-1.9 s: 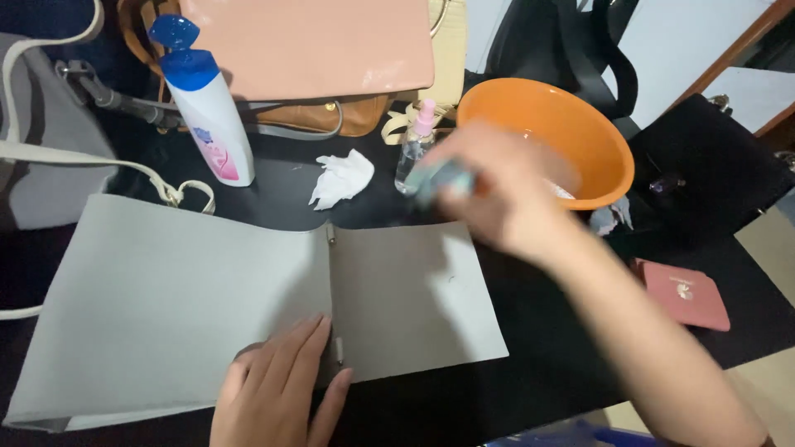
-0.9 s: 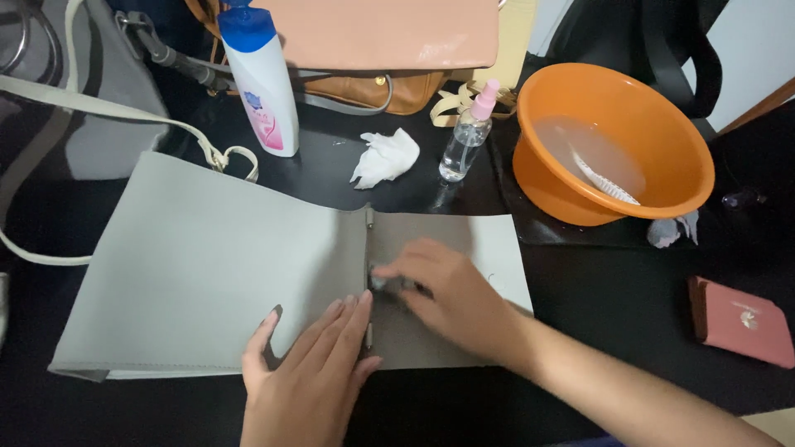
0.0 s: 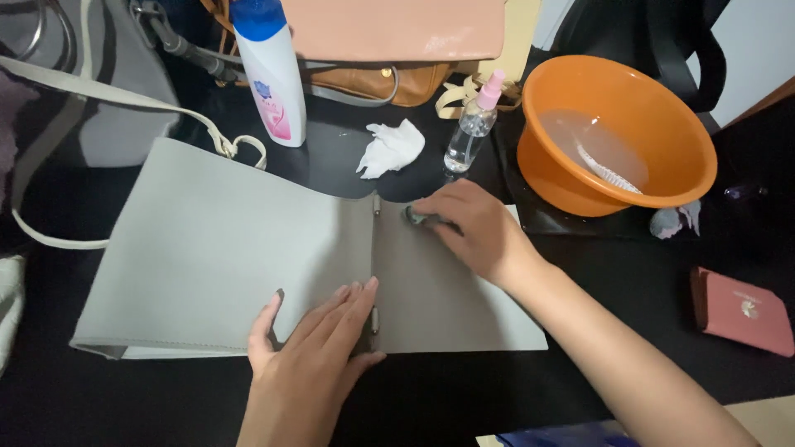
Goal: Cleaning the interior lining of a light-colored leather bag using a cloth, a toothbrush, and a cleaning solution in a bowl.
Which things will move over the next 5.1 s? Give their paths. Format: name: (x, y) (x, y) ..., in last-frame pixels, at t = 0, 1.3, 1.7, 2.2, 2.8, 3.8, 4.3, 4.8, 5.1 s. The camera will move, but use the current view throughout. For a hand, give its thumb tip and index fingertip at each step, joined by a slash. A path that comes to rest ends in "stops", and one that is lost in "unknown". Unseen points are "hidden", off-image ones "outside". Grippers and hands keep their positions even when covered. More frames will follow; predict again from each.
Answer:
small grey-green cloth: (421, 217) (437, 244) (461, 380) (466, 214) (517, 374) (509, 333) (538, 230) (563, 320) (504, 299)
right hand: (436, 225)/(415, 209) (456, 251)/(433, 237) (486, 390)/(458, 366) (483, 227)/(464, 213) (535, 369)/(510, 350) (537, 361)/(501, 340) (550, 243)/(539, 222) (584, 331)/(557, 318) (525, 319)/(494, 319)

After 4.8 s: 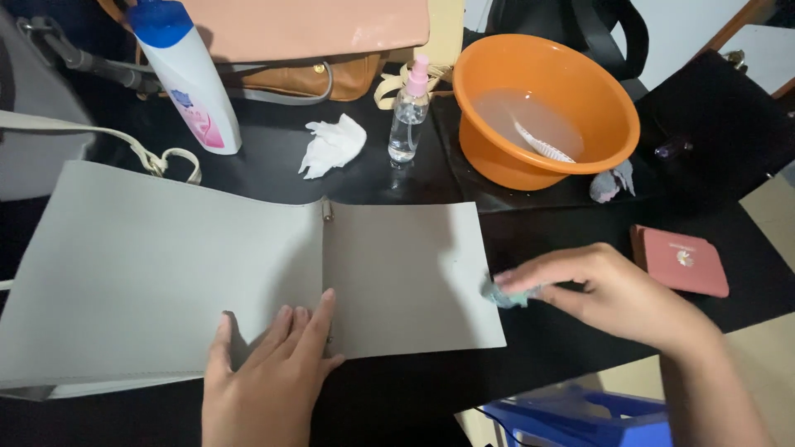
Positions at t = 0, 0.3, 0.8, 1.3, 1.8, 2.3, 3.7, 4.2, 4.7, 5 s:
small grey-green cloth: (508, 294) (448, 282) (472, 302) (529, 346) (505, 354) (380, 346) (348, 342) (351, 211) (351, 256) (385, 358)
left hand: (334, 359)/(325, 296) (334, 362)/(326, 296) (334, 357)/(324, 297) (332, 361)/(326, 299) (333, 357)/(324, 300) (338, 353)/(322, 302) (294, 358)/(309, 320) (313, 362)/(308, 326) stops
right hand: (529, 302)/(502, 293) (468, 299)/(442, 303) (494, 320)/(473, 300) (547, 353)/(522, 336) (523, 373)/(489, 364) (385, 369)/(371, 332) (393, 323)/(359, 345) (370, 220)/(345, 211) (386, 274)/(350, 261) (415, 353)/(387, 367)

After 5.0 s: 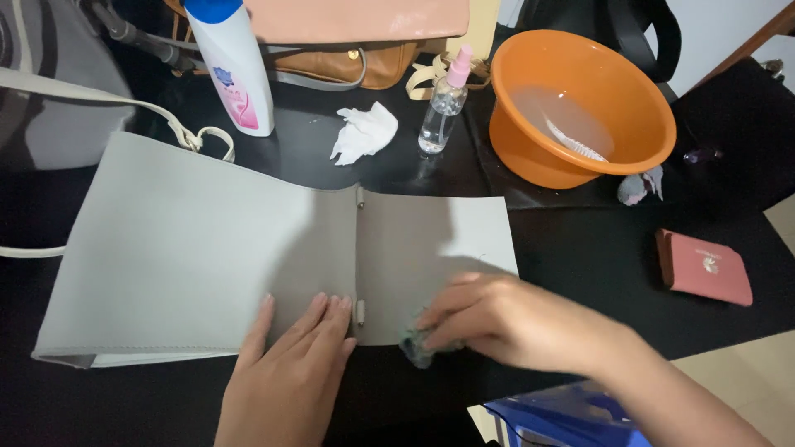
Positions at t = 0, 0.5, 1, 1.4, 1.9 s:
small grey-green cloth: (422, 344) (421, 192) (461, 328) (458, 194) (471, 298)
right hand: (452, 341)/(425, 353) (441, 211)/(421, 190) (475, 335)/(462, 344) (474, 216)/(453, 192) (496, 306)/(468, 317)

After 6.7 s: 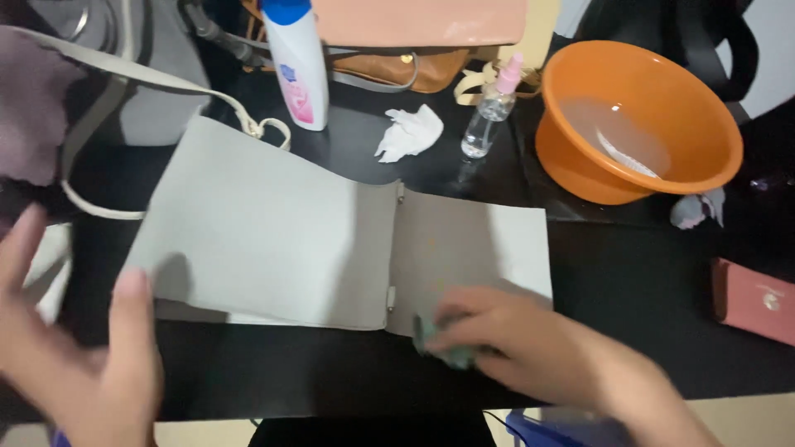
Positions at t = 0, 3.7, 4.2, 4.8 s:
small grey-green cloth: (445, 341) (723, 129) (703, 202) (704, 209)
right hand: (481, 352)/(428, 355) (774, 138)/(728, 134) (731, 211)/(715, 173) (625, 140)/(684, 172)

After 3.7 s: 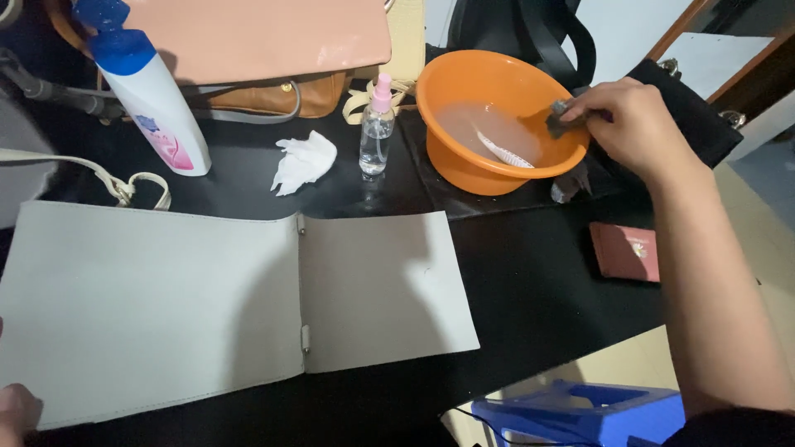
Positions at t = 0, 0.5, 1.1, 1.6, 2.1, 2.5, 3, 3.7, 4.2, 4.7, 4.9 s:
small grey-green cloth: (562, 118) (562, 181) (559, 190) stops
white toothbrush: (501, 151) (501, 151) (492, 141) (588, 91) (600, 114) (606, 109) (436, 276) (372, 280) (327, 280) (361, 290) (409, 275)
light grey leather bag: hidden hidden (227, 311) (226, 308) (226, 306) (225, 307) (223, 316) (221, 318) stops
right hand: (598, 120)/(567, 121) (583, 185)/(566, 155) (487, 140)/(539, 160) (618, 91)/(620, 82) (620, 111)/(625, 103) (629, 116)/(630, 110) (465, 311)/(446, 270) (382, 334)/(369, 294) (354, 325)/(339, 281) (386, 338)/(374, 304) (416, 331)/(402, 289)

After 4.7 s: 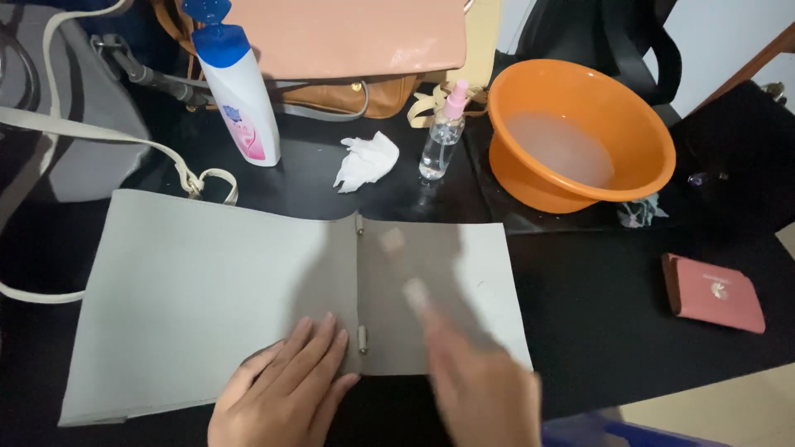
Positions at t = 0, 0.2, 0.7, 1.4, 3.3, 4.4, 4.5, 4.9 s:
white toothbrush: (415, 291) (466, 281) (495, 292) (455, 287) (421, 376) (462, 318) (452, 303) (419, 277)
right hand: (440, 342)/(431, 307) (473, 340)/(460, 295) (496, 353)/(485, 307) (446, 354)/(443, 306) (524, 364)/(487, 373) (496, 391)/(471, 334) (482, 366)/(467, 313) (440, 339)/(410, 290)

